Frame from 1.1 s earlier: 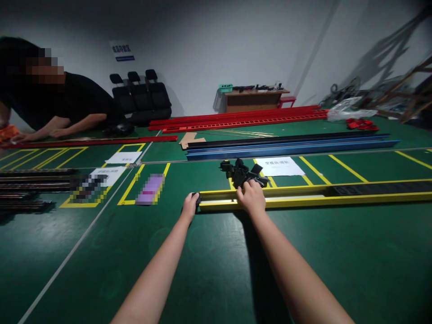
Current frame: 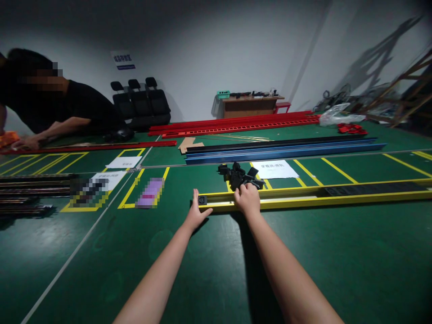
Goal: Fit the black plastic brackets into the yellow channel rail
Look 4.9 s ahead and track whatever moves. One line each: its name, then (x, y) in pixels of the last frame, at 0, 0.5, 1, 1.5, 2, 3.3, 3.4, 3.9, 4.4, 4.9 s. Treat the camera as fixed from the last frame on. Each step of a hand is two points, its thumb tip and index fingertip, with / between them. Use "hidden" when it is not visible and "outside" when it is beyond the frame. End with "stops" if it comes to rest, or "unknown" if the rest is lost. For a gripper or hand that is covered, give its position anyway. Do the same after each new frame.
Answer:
left hand: (210, 209)/(195, 189) (210, 210)/(202, 194) stops
right hand: (238, 189)/(241, 192) (198, 203)/(209, 197) (199, 200)/(208, 196) (202, 198)/(208, 195) (203, 199)/(210, 197) (202, 199)/(210, 197) (206, 198)/(210, 197) (207, 198)/(211, 196) (208, 201)/(215, 197) (208, 199)/(218, 197)

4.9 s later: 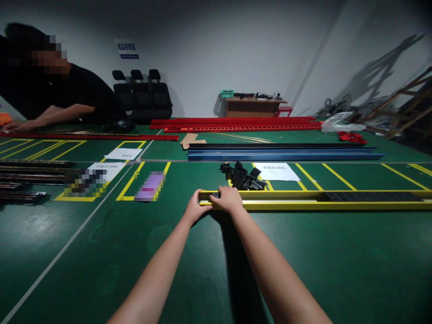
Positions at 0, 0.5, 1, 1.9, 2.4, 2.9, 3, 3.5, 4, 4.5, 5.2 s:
black plastic bracket: (213, 196) (214, 196) (214, 196) (215, 197) (216, 196) (216, 196) (217, 196) (218, 196) (218, 196) (218, 196) (222, 196)

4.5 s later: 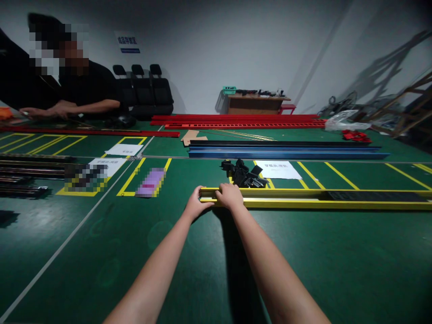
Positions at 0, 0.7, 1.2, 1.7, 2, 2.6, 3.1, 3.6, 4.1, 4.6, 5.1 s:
black plastic bracket: (219, 193) (223, 192) (227, 192) (227, 192) (227, 192) (228, 192) (230, 192) (230, 192) (231, 193) (235, 193) (235, 193)
right hand: (219, 191)/(221, 192) (218, 195)/(223, 189) (223, 193)/(230, 191) (224, 193)/(230, 191) (225, 192)/(231, 191) (227, 192)/(231, 191) (228, 192)/(231, 191) (229, 191)/(231, 190) (230, 191)/(230, 191) (229, 194)/(239, 191) (230, 194)/(238, 191)

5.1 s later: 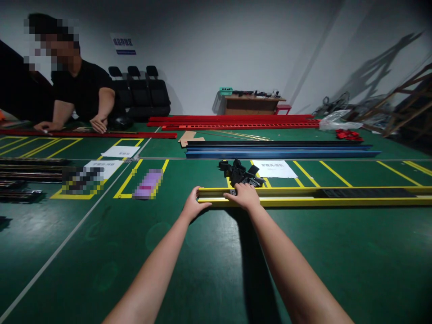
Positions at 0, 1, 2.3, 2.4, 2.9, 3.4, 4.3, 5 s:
black plastic bracket: (232, 193) (234, 193) (237, 193) (238, 192) stops
right hand: (227, 194)/(236, 191) (229, 192)/(236, 191) (233, 195)/(240, 191) stops

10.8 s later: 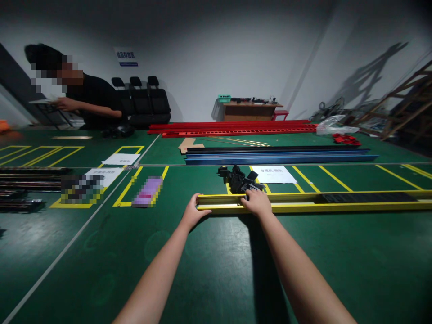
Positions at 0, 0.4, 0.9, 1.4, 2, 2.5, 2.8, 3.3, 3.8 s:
black plastic bracket: (244, 199) (245, 199) (246, 199) (248, 198) (248, 199) (250, 198) (251, 199) (255, 199) (256, 199)
right hand: (243, 198)/(247, 196) (246, 198)/(246, 196) (247, 199)/(246, 196) (245, 199)/(252, 197) (245, 198)/(252, 197) (247, 197)/(252, 197) (251, 197)/(252, 198) (252, 198)/(259, 196) (252, 199)/(259, 197)

